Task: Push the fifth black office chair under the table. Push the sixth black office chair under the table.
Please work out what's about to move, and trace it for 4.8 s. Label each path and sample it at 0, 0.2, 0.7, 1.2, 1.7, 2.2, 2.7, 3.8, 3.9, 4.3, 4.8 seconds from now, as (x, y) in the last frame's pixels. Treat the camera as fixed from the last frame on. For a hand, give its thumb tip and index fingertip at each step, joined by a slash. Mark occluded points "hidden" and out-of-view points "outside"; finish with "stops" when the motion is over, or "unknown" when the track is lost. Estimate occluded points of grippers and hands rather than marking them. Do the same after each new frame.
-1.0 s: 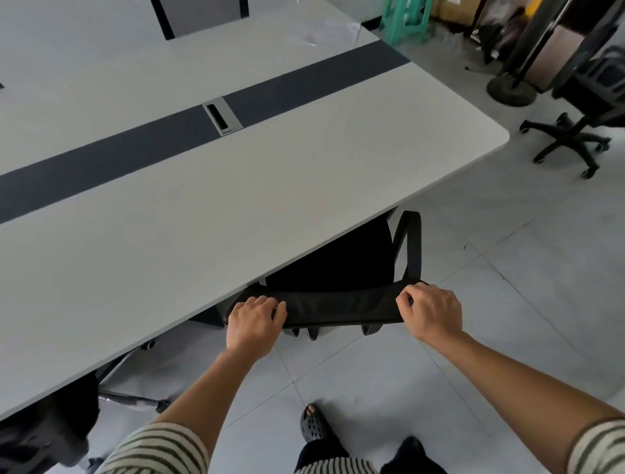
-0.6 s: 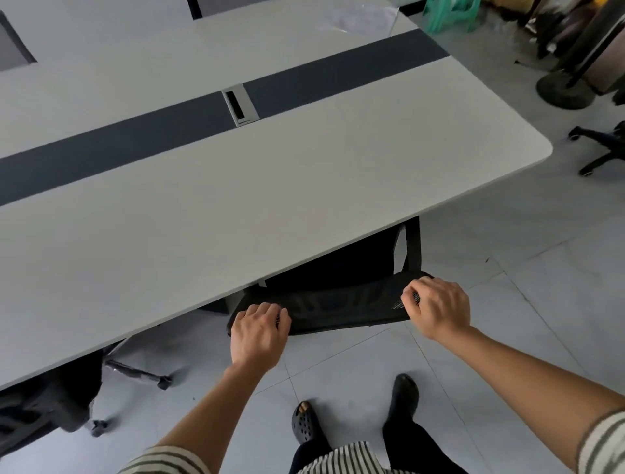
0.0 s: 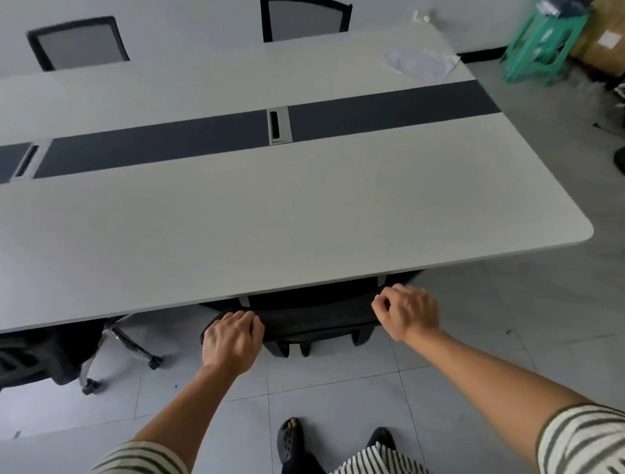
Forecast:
left hand: (255, 318)/(248, 338) (261, 322)/(254, 342) (318, 348)/(322, 341) (514, 414)/(520, 418) outside outside outside outside outside outside outside
right hand: (382, 298)/(390, 312) (384, 299)/(390, 307) (459, 407)/(456, 406) outside outside outside outside outside outside outside outside

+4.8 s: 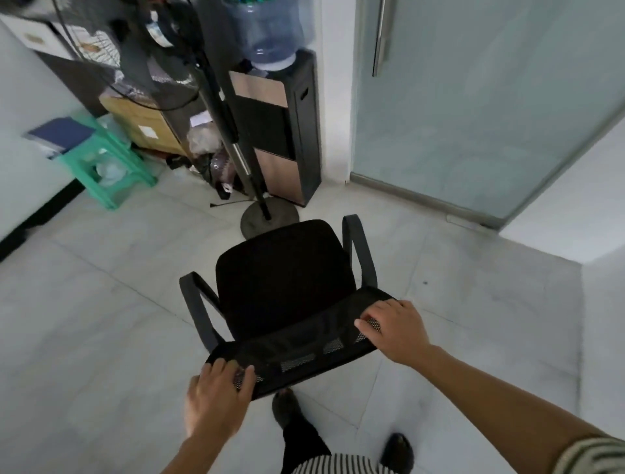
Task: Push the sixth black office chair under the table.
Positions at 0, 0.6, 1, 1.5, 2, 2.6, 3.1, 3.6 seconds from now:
black mesh office chair: (291, 308) (266, 319) (242, 300) (207, 296) (170, 333) (72, 430) outside outside
left hand: (250, 366)/(242, 378) (268, 373)/(268, 384) (243, 324)/(245, 335) (224, 259)/(233, 270) (174, 268)/(185, 271) (28, 399)/(53, 399) outside outside
right hand: (357, 318)/(364, 321) (329, 264)/(333, 267) (284, 226)/(292, 231) (209, 186)/(219, 191) (125, 213)/(138, 215) outside/(1, 310) outside outside

